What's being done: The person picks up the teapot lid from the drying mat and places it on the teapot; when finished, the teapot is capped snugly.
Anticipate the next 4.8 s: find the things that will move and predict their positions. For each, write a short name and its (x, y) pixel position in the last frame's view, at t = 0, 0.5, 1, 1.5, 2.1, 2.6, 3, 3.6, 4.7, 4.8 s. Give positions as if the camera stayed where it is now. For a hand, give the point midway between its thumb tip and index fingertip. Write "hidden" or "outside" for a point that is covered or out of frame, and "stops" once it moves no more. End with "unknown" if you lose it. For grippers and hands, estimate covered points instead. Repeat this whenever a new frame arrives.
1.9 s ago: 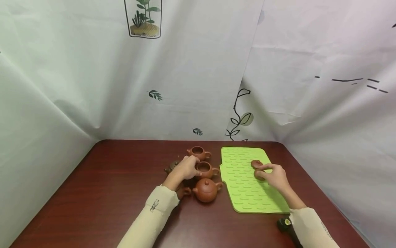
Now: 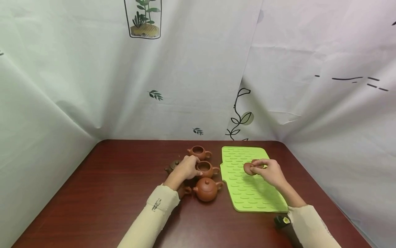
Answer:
reddish-brown clay teapot lid: (250, 169) (238, 168) (227, 166) (215, 166) (208, 163) (206, 163) (204, 164) stops
left hand: (199, 170) (199, 170) (199, 170) (199, 170) (199, 170) (199, 170) (199, 170) (199, 171) (193, 150) (192, 147)
right hand: (250, 169) (238, 168) (226, 167) (214, 166) (207, 164) (205, 163) (203, 164) (202, 165) (241, 163) (245, 162)

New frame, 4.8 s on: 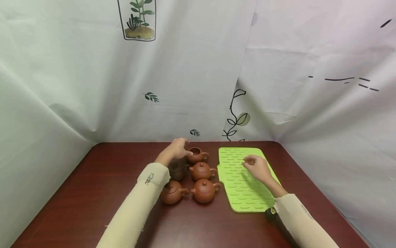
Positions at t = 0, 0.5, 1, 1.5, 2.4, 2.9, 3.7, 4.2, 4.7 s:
reddish-brown clay teapot lid: hidden (254, 164) (254, 164) (253, 165) (241, 162) (228, 159) (212, 155) (204, 152) (199, 148)
right hand: (242, 163) (251, 162) (254, 163) (255, 165) (242, 162) (228, 160) (211, 156) (203, 153) (198, 149)

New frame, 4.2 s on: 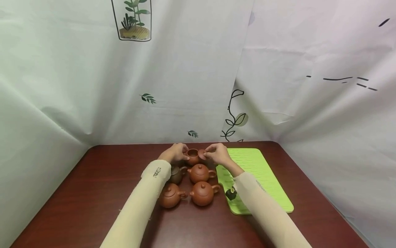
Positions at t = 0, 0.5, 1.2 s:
reddish-brown clay teapot lid: (202, 154) (198, 150) (193, 151)
right hand: (201, 154) (196, 151) (191, 151)

